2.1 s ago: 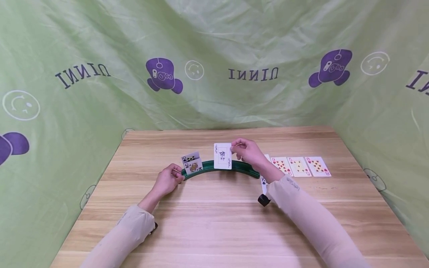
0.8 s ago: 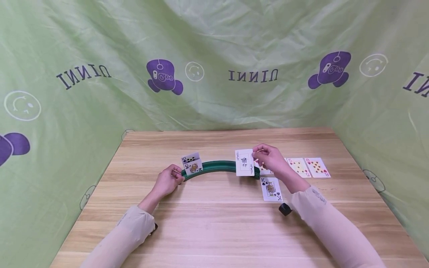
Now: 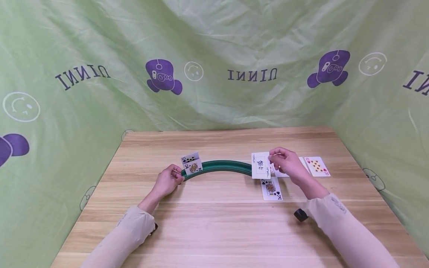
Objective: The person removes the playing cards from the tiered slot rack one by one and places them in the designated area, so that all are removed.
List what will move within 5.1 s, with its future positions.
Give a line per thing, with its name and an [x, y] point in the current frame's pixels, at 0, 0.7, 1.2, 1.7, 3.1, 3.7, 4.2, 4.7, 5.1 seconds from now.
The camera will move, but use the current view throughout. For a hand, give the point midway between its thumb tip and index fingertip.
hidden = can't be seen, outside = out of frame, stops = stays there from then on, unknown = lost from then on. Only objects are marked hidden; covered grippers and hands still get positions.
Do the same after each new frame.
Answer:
joker playing card: [261, 165] [270, 170] [277, 172] [283, 177] [289, 188] stops
right hand: [271, 157] [281, 161] [287, 165] [292, 168] [299, 178] [287, 170] [276, 165] [262, 164] [251, 162]

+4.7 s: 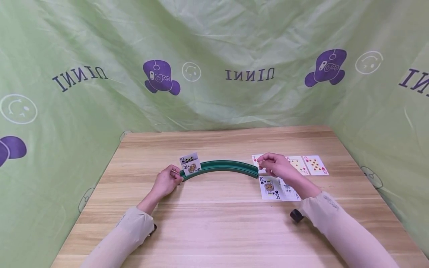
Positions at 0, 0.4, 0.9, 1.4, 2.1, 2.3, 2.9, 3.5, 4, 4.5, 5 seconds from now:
queen of clubs playing card: [192, 167] [192, 167] [192, 167] [192, 167] [192, 167] [192, 167] [192, 167] [192, 167] [193, 168] [195, 166] [203, 173]
right hand: [260, 163] [250, 162] [237, 161] [227, 160] [216, 160] [213, 160] [205, 162] [200, 162] [199, 162] [201, 160] [205, 161]

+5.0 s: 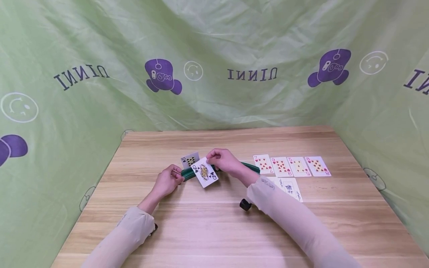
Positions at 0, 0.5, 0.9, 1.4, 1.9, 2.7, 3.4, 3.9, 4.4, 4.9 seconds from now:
queen of clubs playing card: [204, 173] [212, 173] [219, 172] [227, 170] [238, 169] [256, 171] [270, 172] [280, 174] [290, 175] [300, 178]
right hand: [206, 161] [215, 161] [221, 160] [230, 158] [242, 157] [261, 160] [276, 162] [287, 164] [296, 166] [305, 169]

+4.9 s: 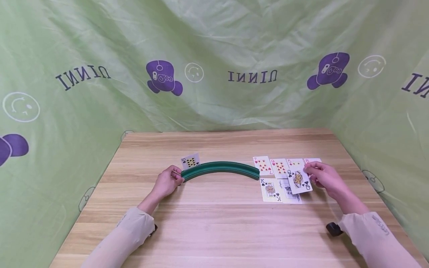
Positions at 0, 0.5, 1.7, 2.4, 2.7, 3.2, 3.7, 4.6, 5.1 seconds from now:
queen of clubs playing card: [299, 179] [305, 184] [308, 190] stops
right hand: [304, 171] [311, 174] [313, 176] [292, 167] [284, 166] [271, 165] [256, 163] [231, 160] [223, 159]

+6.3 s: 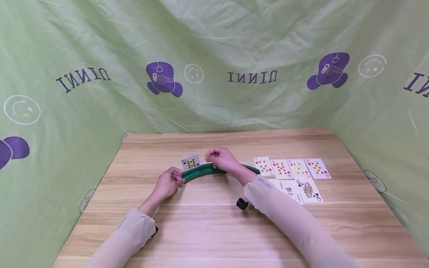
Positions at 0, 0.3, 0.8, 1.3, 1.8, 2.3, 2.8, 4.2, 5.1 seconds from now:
ten of spades playing card: [191, 162] [191, 162] [191, 163] [191, 162] [193, 159] [200, 161] [210, 163] [241, 163] [259, 163]
right hand: [205, 158] [202, 158] [198, 158] [197, 158] [199, 154] [205, 154] [215, 154] [247, 155] [266, 155]

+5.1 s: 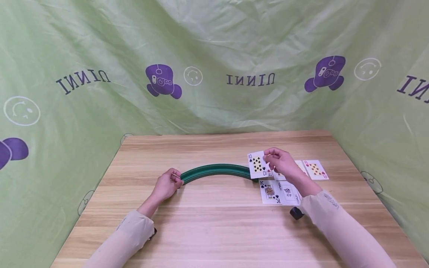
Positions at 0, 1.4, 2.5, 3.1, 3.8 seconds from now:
ten of spades playing card: [258, 165] [284, 170] [307, 177] [319, 182] [327, 187]
right hand: [265, 157] [292, 163] [314, 169] [324, 173] [334, 178]

